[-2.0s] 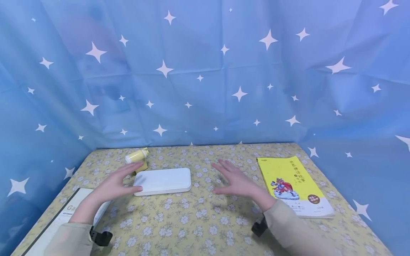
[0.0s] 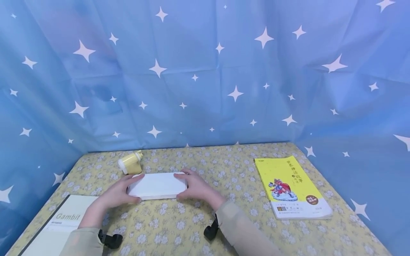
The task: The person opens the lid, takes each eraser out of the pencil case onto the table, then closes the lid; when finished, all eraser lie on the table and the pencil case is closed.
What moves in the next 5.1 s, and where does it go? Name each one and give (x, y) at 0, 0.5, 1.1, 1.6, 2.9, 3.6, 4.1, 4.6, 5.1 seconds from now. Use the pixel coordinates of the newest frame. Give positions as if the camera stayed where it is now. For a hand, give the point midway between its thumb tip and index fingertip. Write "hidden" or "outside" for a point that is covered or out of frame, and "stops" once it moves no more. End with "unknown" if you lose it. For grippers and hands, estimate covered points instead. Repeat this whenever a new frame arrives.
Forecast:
left hand: (148, 186) (148, 187) (148, 187) (144, 181) (140, 179) stops
right hand: (180, 185) (174, 187) (173, 189) (176, 181) (190, 158) (195, 164) (194, 166) (191, 166) (180, 177)

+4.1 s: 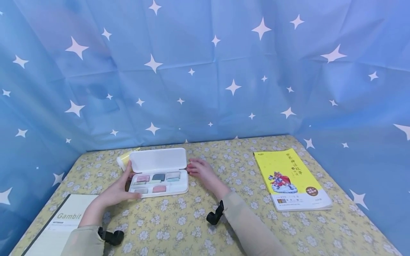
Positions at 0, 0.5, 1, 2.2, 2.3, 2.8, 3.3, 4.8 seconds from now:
light blue eraser: (173, 180) (173, 180) (173, 180) (173, 180) (173, 180) (173, 179) (173, 179) (190, 168)
right hand: (194, 162) (191, 162) (180, 173) (179, 177) (178, 178) (179, 179) (179, 179) (194, 168)

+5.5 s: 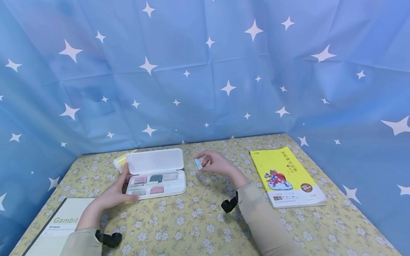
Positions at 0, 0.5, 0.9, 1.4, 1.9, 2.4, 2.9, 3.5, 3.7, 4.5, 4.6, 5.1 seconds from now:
light blue eraser: (199, 164) (202, 166) (200, 171) (200, 174) stops
right hand: (202, 165) (205, 167) (204, 173) (204, 176) (204, 176) (204, 176) (203, 169) (187, 170) (181, 172) (176, 175) stops

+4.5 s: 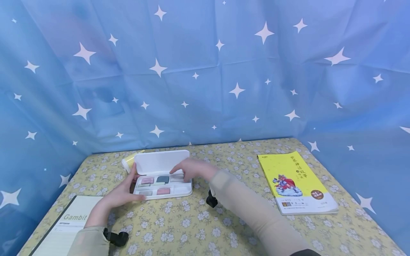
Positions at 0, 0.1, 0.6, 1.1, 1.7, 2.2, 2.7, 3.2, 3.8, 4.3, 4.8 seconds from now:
pale gray eraser: (177, 177) (177, 177) (177, 177) (177, 177) (177, 176) (180, 174) (186, 175) (191, 177) (202, 174) (210, 169) (216, 168)
right hand: (183, 177) (183, 177) (183, 178) (183, 178) (183, 178) (185, 176) (191, 175) (195, 178) (205, 174) (214, 170) (220, 169)

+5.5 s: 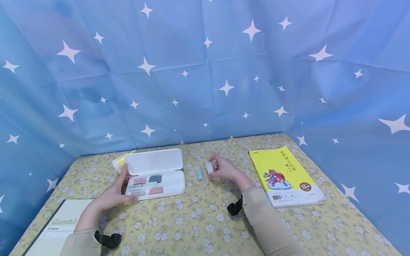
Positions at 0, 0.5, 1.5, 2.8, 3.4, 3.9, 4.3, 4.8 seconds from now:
right hand: (213, 169) (213, 172) (213, 173) (187, 171) (169, 176) (161, 179) stops

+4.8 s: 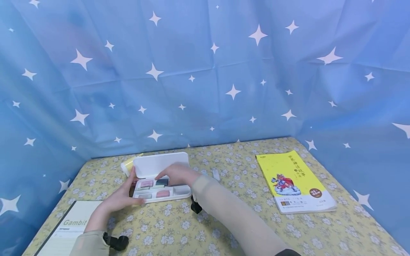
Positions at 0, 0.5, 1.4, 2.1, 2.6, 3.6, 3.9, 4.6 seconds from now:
dark teal eraser: (162, 182) (162, 182) (165, 181) (176, 175) (185, 179) (218, 172) (224, 168) (229, 172)
right hand: (167, 182) (167, 182) (168, 183) (179, 177) (189, 180) (221, 173) (228, 170) (232, 175)

